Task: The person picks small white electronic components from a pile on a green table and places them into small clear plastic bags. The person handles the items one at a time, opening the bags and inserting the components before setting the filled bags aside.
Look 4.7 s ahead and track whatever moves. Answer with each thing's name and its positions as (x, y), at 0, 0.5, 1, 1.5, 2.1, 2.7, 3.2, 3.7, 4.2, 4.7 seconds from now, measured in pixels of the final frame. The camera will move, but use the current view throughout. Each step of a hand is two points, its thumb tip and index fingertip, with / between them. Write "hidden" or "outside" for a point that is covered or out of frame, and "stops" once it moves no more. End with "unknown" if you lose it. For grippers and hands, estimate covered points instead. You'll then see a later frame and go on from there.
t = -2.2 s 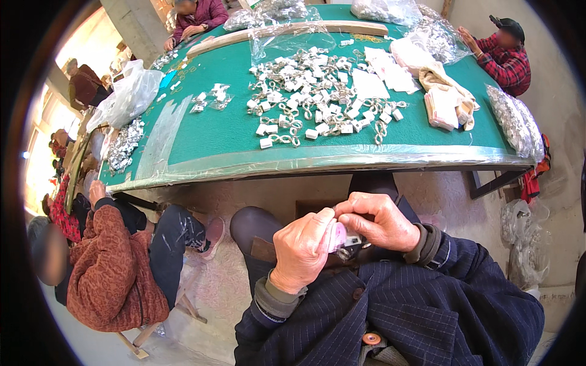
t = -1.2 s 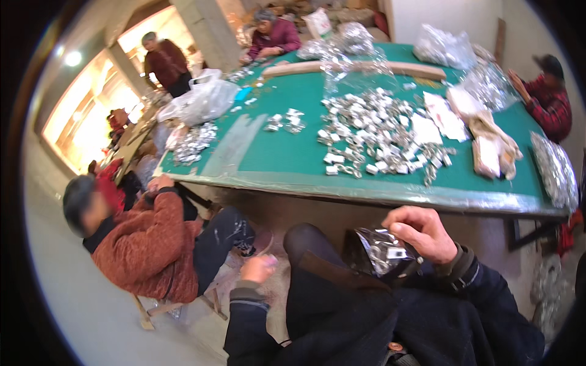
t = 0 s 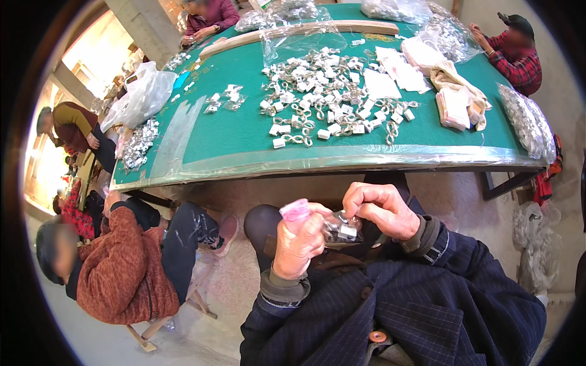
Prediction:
stack of small plastic bags with pink strips: (295, 212) (301, 219) (209, 146) (281, 197) (298, 209) (312, 227) (301, 217) (293, 204) (301, 199) (324, 201)
small clear bag with a white component: (342, 230) (345, 242) (215, 108) stops
small clear plastic bag: hidden hidden hidden (312, 221) (330, 203) (343, 220) (326, 211) (312, 198) (322, 194) (349, 196)
white component with metal loop: (323, 135) (323, 135) (323, 135) (323, 135) (323, 135) (323, 135) (323, 135) (315, 138) (332, 131) (328, 175)
left hand: (318, 217)/(325, 211) (323, 224)/(324, 220) (222, 134)/(225, 130) (299, 195)/(311, 187) (314, 205)/(326, 202) (338, 225)/(328, 196) (319, 218)/(318, 211) (303, 204)/(304, 206) (310, 199)/(311, 199) (335, 205)/(333, 192)
right hand: (357, 209)/(350, 217) (334, 226)/(335, 216) (349, 280)/(287, 251) (317, 211)/(325, 203) (339, 201)/(335, 209) (340, 212)/(342, 215) (331, 201)/(331, 200) (321, 140)/(312, 135) (329, 123)/(327, 118) (338, 162)/(333, 156)

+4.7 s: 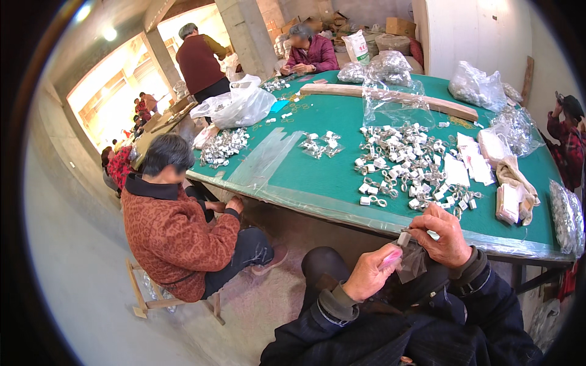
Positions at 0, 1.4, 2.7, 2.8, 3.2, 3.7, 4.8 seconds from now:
stack of small plastic bags with pink strips: (391, 259) (389, 271) (373, 271) (373, 271) (377, 274) stops
small clear plastic bag: (411, 260) (416, 293) (396, 271) (397, 272) (404, 275) (404, 280) (391, 295)
white component with metal loop: (405, 239) (415, 287) (403, 279) (402, 280) (406, 282) (404, 287) (396, 301)
left hand: (398, 264)/(401, 253) (406, 278)/(402, 276) (391, 272)/(387, 274) (391, 274)/(386, 272) (394, 274)/(389, 275) (391, 277)/(384, 275) (368, 272)/(370, 264)
right hand: (414, 231)/(413, 226) (411, 275)/(409, 269) (402, 268)/(403, 255) (401, 272)/(404, 260) (407, 268)/(404, 262) (406, 273)/(403, 267) (393, 285)/(388, 275)

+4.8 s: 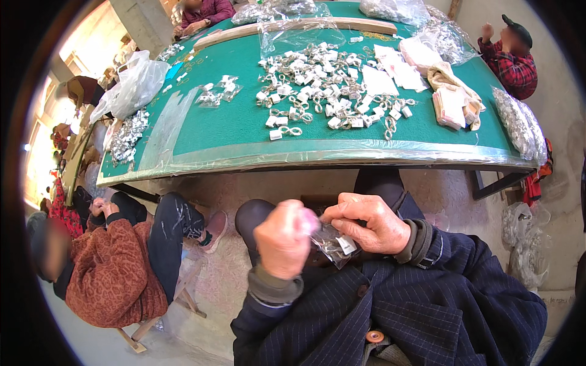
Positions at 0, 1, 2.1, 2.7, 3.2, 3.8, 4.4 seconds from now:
stack of small plastic bags with pink strips: (309, 221) (280, 223) (202, 153) (299, 193) (290, 205) (284, 207) (299, 214)
small clear plastic bag: (335, 244) (331, 233) (241, 126) (210, 96) stops
white component with metal loop: (346, 244) (336, 239) (244, 120) hidden hidden hidden hidden
small clear plastic bag: hidden hidden hidden (327, 227) (336, 195) (333, 204) (333, 224)
left hand: (301, 218)/(300, 208) (310, 223)/(309, 216) (220, 138)/(225, 138) (313, 189)/(322, 192) (313, 203)/(320, 195) (307, 201)/(308, 202) (326, 215)/(318, 193)
right hand: (336, 226)/(325, 216) (338, 215)/(331, 212) (331, 174)/(319, 170) (324, 211)/(328, 205) (346, 189)/(342, 199) (340, 189)/(330, 208) (328, 207)/(329, 210)

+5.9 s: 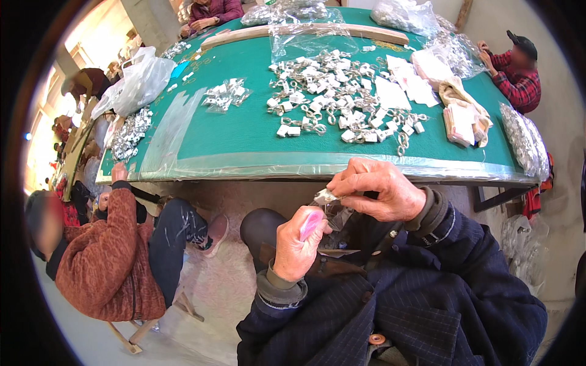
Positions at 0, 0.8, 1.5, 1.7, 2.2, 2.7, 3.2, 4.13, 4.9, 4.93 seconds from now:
stack of small plastic bags with pink strips: (310, 224) (346, 234) (328, 226) (328, 229) (320, 233) (319, 232) (313, 227) (337, 235) (259, 265) (275, 263)
small clear plastic bag: (335, 224) (368, 247) (359, 247) (358, 247) (355, 241) (356, 245) (357, 238) (348, 254) (335, 252) (336, 252)
white component with metal loop: (325, 197) (375, 246) (366, 249) (365, 249) (361, 245) (367, 254) (373, 245) (356, 249) (355, 256) (356, 257)
left hand: (324, 221)/(323, 219) (357, 239)/(356, 226) (352, 231)/(349, 217) (351, 228)/(347, 226) (345, 230)/(343, 226) (347, 229)/(339, 226) (342, 231)/(336, 215) (334, 225)/(332, 213) (279, 252)/(276, 242) (290, 250)/(288, 239)
right hand: (344, 203)/(335, 194) (374, 232)/(368, 224) (353, 220)/(354, 213) (354, 227)/(355, 220) (355, 225)/(358, 204) (360, 223)/(360, 218) (362, 220)/(354, 210) (344, 229)/(336, 217) (342, 236)/(331, 232) (344, 236)/(332, 232)

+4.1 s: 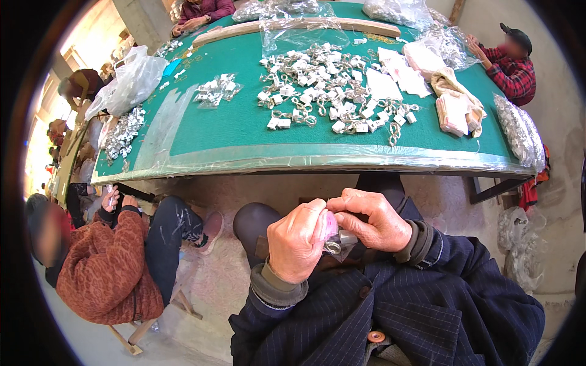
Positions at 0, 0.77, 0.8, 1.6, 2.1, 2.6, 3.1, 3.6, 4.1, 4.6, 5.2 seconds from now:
stack of small plastic bags with pink strips: (328, 226) (251, 258) (267, 256) (320, 221) (191, 247) (223, 225) (203, 225) (200, 234) (283, 224) (281, 222) (283, 217)
small clear plastic bag: (340, 244) (324, 241) (324, 240) (334, 248) (322, 231) (324, 227) (327, 226) (325, 225) (329, 229) stops
white component with metal loop: (347, 239) (346, 246) (347, 247) (353, 251) (340, 241) (339, 246) (340, 244) (338, 241) (342, 242) (343, 241) (335, 232)
left hand: (325, 215)/(323, 203) (270, 244)/(267, 234) (282, 242)/(278, 231) (307, 220)/(308, 213) (216, 245)/(208, 229) (231, 229)/(231, 214) (225, 227)/(226, 218) (219, 229)/(221, 225) (316, 226)/(316, 218) (312, 229)/(312, 223) (310, 222)/(307, 215)
right hand: (336, 219)/(327, 207) (334, 227)/(322, 223) (335, 227)/(323, 222) (343, 228)/(333, 222) (336, 217)/(331, 217) (341, 218)/(335, 216) (344, 217)/(338, 216) (341, 216)/(337, 217) (345, 217)/(337, 211) (355, 210)/(346, 218) (324, 214)/(318, 211)

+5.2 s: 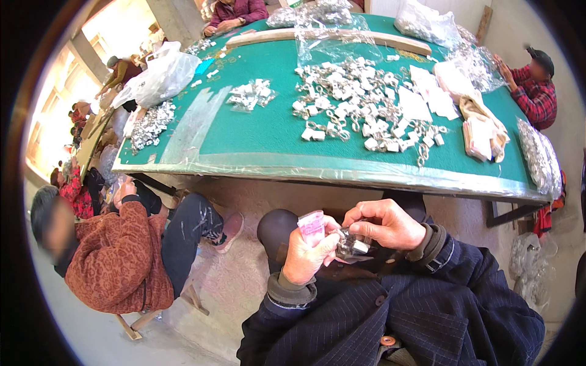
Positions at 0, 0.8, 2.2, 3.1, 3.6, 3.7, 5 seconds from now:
stack of small plastic bags with pink strips: (311, 227) (240, 217) (311, 238) (316, 333) (272, 257) (311, 250) (355, 211)
small clear plastic bag: (353, 245) (249, 102) stops
small clear plastic bag: hidden hidden (354, 225) (362, 214) (350, 234) (354, 236) (384, 209)
left hand: (337, 234)/(334, 227) (254, 212)/(261, 204) (341, 236)/(324, 203) (317, 292)/(312, 289) (315, 257)/(297, 225) (347, 257)/(326, 214) (371, 215)/(369, 217)
right hand: (352, 228)/(345, 224) (417, 311)/(391, 307) (359, 220)/(362, 226) (372, 204)/(374, 213) (362, 229)/(359, 233) (363, 233)/(360, 234) (415, 161)/(421, 153)

